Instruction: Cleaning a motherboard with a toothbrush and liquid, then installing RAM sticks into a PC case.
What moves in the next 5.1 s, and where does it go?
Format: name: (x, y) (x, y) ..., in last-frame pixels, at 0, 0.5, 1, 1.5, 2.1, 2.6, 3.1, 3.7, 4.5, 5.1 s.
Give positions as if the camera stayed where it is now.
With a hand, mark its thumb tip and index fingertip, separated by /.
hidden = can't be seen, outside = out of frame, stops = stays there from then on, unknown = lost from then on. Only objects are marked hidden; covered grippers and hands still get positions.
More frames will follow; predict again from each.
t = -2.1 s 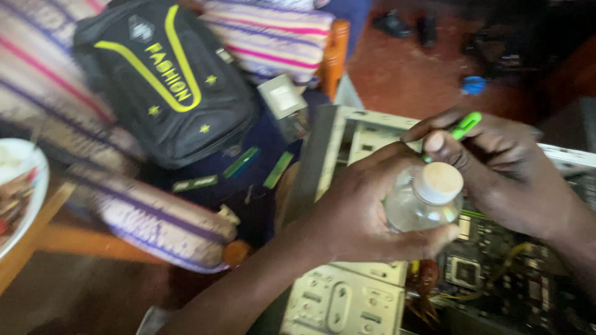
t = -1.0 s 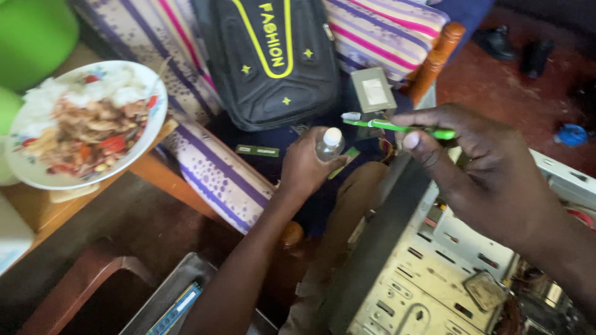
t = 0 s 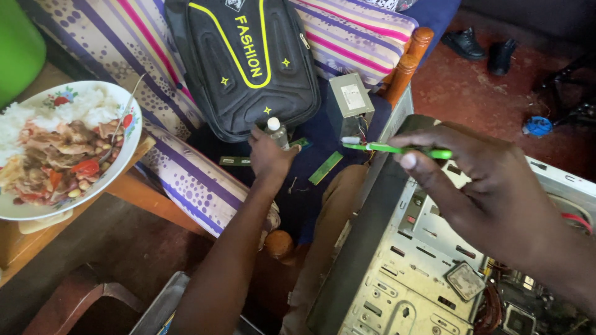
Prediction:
small clear bottle with white cap: (277, 136) (279, 134) (302, 126) (305, 135) (276, 140) stops
green toothbrush: (397, 149) (434, 163) (452, 171) (467, 174) (466, 171) (482, 172) (497, 172) outside outside outside
green RAM stick: (325, 167) (325, 167) (325, 167) (325, 167) (325, 167) (330, 157) (348, 88) (357, 101) stops
square silver CPU chip: (465, 281) (465, 281) (465, 281) (465, 281) (465, 281) (465, 281) (465, 281) (465, 281) (465, 281) outside
left hand: (300, 148)/(258, 129) (297, 151)/(259, 137) (317, 136)/(299, 138) (312, 153)/(296, 139) (298, 151)/(258, 148) (322, 170)/(318, 163) (354, 108)/(333, 97) (568, 92)/(556, 106) outside outside
right hand: (407, 160)/(386, 140) (447, 177)/(430, 156) (467, 184)/(447, 167) (484, 186)/(464, 166) (481, 181)/(462, 166) (502, 181)/(476, 163) (516, 182)/(493, 166) outside (465, 291)/(496, 262) outside

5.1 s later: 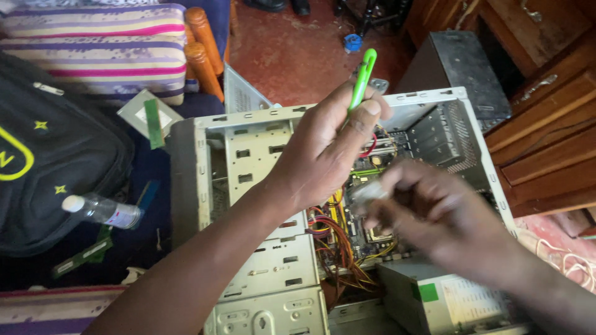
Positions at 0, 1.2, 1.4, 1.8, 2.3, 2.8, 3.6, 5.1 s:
green toothbrush: (355, 102) (371, 143) (366, 138) (370, 146) (369, 145) (369, 157) (357, 157) (367, 189)
square silver CPU chip: (370, 193) (418, 167) (418, 167) (416, 167) (415, 166) (412, 176) (393, 162) (381, 187)
left hand: (375, 106)/(385, 120) (410, 153)/(401, 175) (397, 134)/(409, 154) (409, 152)/(401, 175) (406, 149)/(397, 174) (399, 181)/(409, 172) (395, 178)/(382, 165) (393, 166)/(399, 183)
right hand: (375, 208)/(368, 208) (424, 190)/(428, 154) (421, 189)/(428, 154) (422, 193)/(446, 139) (418, 195)/(431, 146) (435, 178)/(413, 148) (396, 222)/(383, 223) (414, 240)/(408, 240)

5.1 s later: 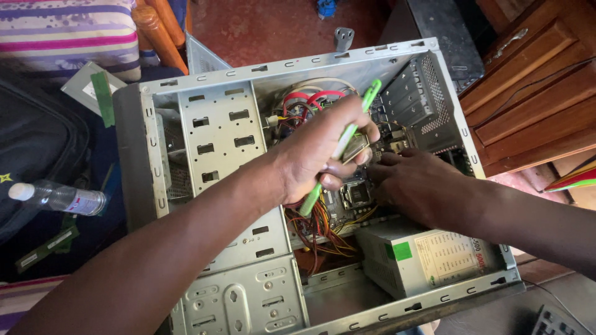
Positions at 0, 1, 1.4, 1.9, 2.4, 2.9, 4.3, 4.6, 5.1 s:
green toothbrush: (340, 148) (359, 167) (368, 165) (356, 171) (354, 165) (372, 165) (354, 151) (352, 130) (377, 123)
left hand: (365, 121)/(372, 140) (357, 187)/(347, 189) (363, 184)/(358, 193) (364, 180)/(363, 185) (370, 176)/(357, 185) (378, 185)/(371, 183) (350, 261)/(365, 243) (340, 269)/(365, 245) (399, 226)/(366, 243)
right hand: (393, 203)/(387, 203) (391, 201)/(394, 204) (413, 209)/(390, 212) (390, 210)/(365, 205) (385, 200)/(393, 196) (380, 173)/(364, 150) (333, 126)/(364, 137) (344, 94)/(357, 110) (369, 81)/(398, 101)

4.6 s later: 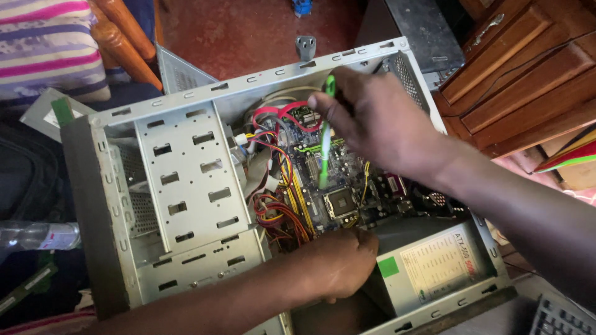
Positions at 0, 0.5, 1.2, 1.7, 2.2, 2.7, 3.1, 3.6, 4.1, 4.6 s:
green toothbrush: (326, 140) (349, 133) (435, 124) (366, 141) (409, 157) (413, 160) (417, 151) (411, 168) (429, 167) (424, 171)
square silver CPU chip: hidden hidden (334, 164) (320, 142) (330, 149) (332, 152) (333, 161) (340, 197) (340, 200) (335, 204)
left hand: (333, 280)/(357, 251) (386, 235)/(355, 254) (328, 153)/(348, 154) (314, 118)/(331, 128) (324, 127)/(330, 138) (320, 136)/(328, 143) (319, 146)/(326, 151) (313, 158)/(320, 175) (317, 155)/(309, 171) (319, 159)/(313, 162)
right hand: (312, 103)/(329, 118) (334, 89)/(369, 108) (380, 70)/(370, 103) (333, 181)/(338, 127) (334, 167)/(341, 133) (338, 168)/(341, 134) (337, 179)/(338, 141) (338, 207)/(331, 175) (358, 200)/(362, 188) (352, 206)/(348, 190)

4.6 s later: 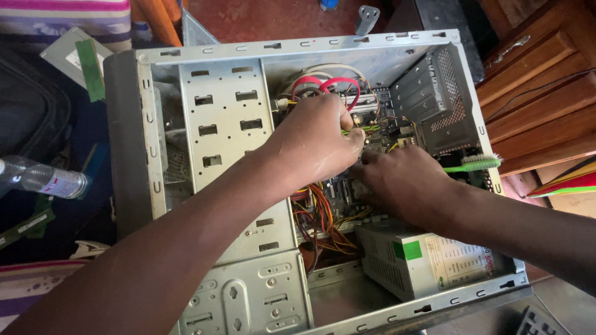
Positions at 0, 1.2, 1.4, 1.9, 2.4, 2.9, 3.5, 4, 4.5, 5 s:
green toothbrush: (452, 168) (406, 122) (445, 79) (469, 172) (491, 181) (477, 210) (474, 224) (472, 233) (476, 238) (503, 258)
left hand: (357, 139)/(348, 142) (363, 162)/(360, 167) (362, 195)/(357, 181) (360, 197)/(367, 190) (385, 184)/(408, 182) (387, 182)/(392, 189) (369, 206)/(368, 189) (346, 175)/(346, 177) (345, 174)/(347, 178) (353, 165)/(352, 172)
right hand: (373, 195)/(371, 179) (389, 134)/(384, 116) (405, 80)/(424, 122) (411, 123)/(438, 149) (441, 128)/(473, 160) (413, 169)/(428, 177) (409, 201)/(420, 198) (385, 188)/(390, 189) (385, 194)/(396, 197) (392, 202)/(401, 200)

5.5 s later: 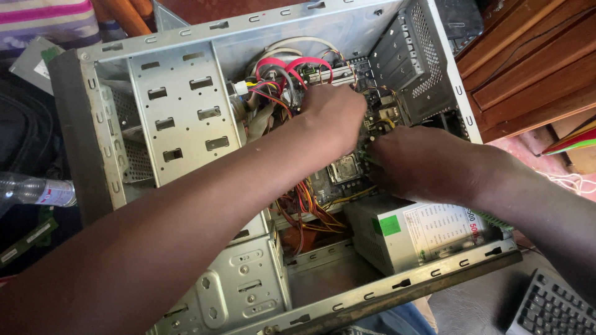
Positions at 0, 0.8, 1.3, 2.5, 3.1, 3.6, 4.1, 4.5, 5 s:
green toothbrush: (442, 193) (431, 185) (410, 115) (351, 7) outside outside outside outside outside
left hand: (341, 125)/(346, 125) (338, 121)/(337, 119) (363, 64)/(356, 62) (362, 47)/(339, 50) (342, 41)/(336, 28) (336, 61)/(327, 55) (350, 50)/(335, 26) outside outside
right hand: (376, 176)/(391, 176) (368, 164)/(377, 164) (351, 63)/(344, 93) outside/(354, 23) outside/(339, 8) outside/(351, 11) outside/(367, 8) outside/(351, 21) (338, 1)/(344, 27)

